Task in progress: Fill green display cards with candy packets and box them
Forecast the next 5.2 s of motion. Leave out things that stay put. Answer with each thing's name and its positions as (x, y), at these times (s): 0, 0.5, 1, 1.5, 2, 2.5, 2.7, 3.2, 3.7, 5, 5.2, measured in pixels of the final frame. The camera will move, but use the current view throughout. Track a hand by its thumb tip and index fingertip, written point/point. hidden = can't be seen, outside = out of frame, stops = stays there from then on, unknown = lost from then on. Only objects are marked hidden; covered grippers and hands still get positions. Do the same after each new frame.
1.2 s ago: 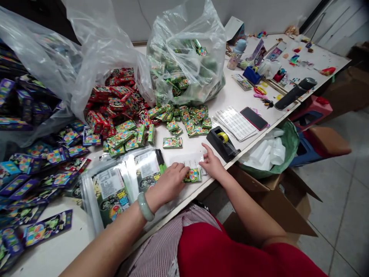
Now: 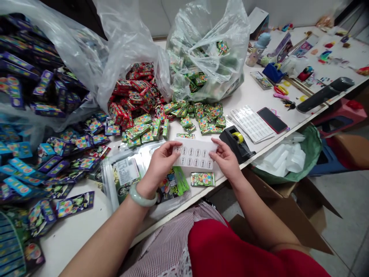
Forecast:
white sticker sheet: (195, 155) (189, 162) (185, 183) (181, 185) (178, 184) (180, 189) (175, 189) (179, 183) (192, 183) (201, 168) (200, 166)
green candy packet: (202, 179) (202, 179) (202, 179) (202, 179) (202, 179) (202, 179) (202, 179) (202, 179) hidden (204, 167) (203, 166)
left hand: (183, 154)/(181, 147) (177, 158)/(174, 146) (168, 160)/(165, 157) (163, 162)/(160, 163) (165, 165)/(163, 163) (164, 161)/(163, 167) (167, 162)/(165, 165) (173, 166)/(170, 165) (180, 162)/(176, 160) (192, 158)/(194, 157) (189, 157)/(192, 149)
right hand: (210, 153)/(210, 141) (204, 156)/(202, 148) (199, 154)/(199, 155) (196, 156)/(201, 159) (195, 161)/(196, 158) (192, 165)/(200, 164) (192, 166)/(201, 165) (194, 165)/(196, 163) (199, 162)/(200, 157) (210, 173)/(206, 165) (209, 173)/(206, 165)

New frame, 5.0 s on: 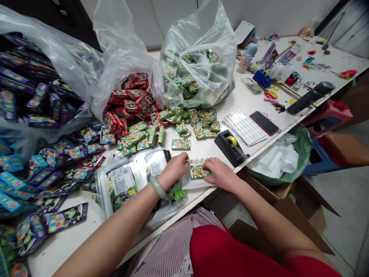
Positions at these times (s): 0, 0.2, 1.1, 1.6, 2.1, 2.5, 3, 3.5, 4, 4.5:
green and black display card: (122, 187) (122, 187) (105, 216) (67, 234) (46, 243) (83, 246) (108, 261) outside outside outside
left hand: (188, 163)/(190, 163) (185, 163)/(188, 155) (77, 223)/(81, 219) (54, 245)/(57, 224) (27, 250)/(42, 232) (40, 239)/(56, 221) (60, 251)/(71, 234) (43, 263)/(45, 259) (29, 274)/outside outside/(38, 275)
right hand: (206, 178)/(202, 170) (206, 178)/(203, 170) (102, 186)/(95, 181) (51, 225)/(62, 221) (55, 248)/(65, 218) (91, 240)/(109, 222) (107, 219)/(103, 212) (80, 243)/(90, 233) (59, 255)/(71, 252) (88, 244)/(75, 245)

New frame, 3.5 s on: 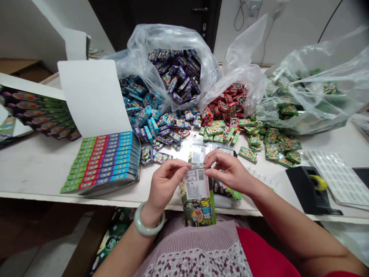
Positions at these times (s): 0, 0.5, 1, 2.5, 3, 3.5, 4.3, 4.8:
green and black display card: (198, 196) (194, 198) (195, 197) (202, 189) hidden hidden (201, 194) (202, 193)
left hand: (187, 168)/(187, 167) (184, 168)/(181, 170) (183, 176)/(183, 172) (192, 168)/(192, 163) unknown
right hand: (205, 171)/(207, 169) (200, 169)/(201, 172) (204, 175)/(200, 170) (228, 166)/(224, 158) (279, 181)/(278, 180) (288, 179)/(288, 181) (198, 163)/(202, 165) (195, 166)/(198, 165)

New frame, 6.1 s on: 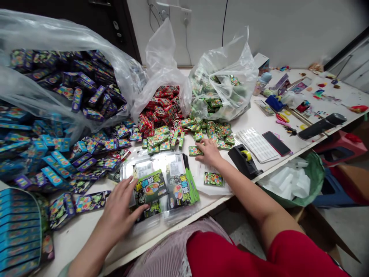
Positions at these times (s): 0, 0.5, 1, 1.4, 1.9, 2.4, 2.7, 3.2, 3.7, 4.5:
green and black display card: (149, 189) (131, 189) (107, 210) (100, 216) (123, 212) (125, 205) (117, 208) (107, 209) (102, 213) (127, 209)
green candy packet: (196, 151) (178, 163) (153, 178) (151, 177) (149, 192) (145, 189) hidden hidden hidden hidden
red candy packet: hidden hidden hidden hidden hidden hidden hidden (143, 132) (155, 159) (150, 193)
left hand: (141, 203)/(137, 183) (133, 203)/(124, 179) (111, 227)/(93, 203) (107, 231)/(88, 206) (119, 232)/(106, 202) (123, 227)/(110, 197) (121, 224)/(105, 197) (110, 225)/(87, 202) (110, 226)/(87, 204) (125, 231)/(111, 201)

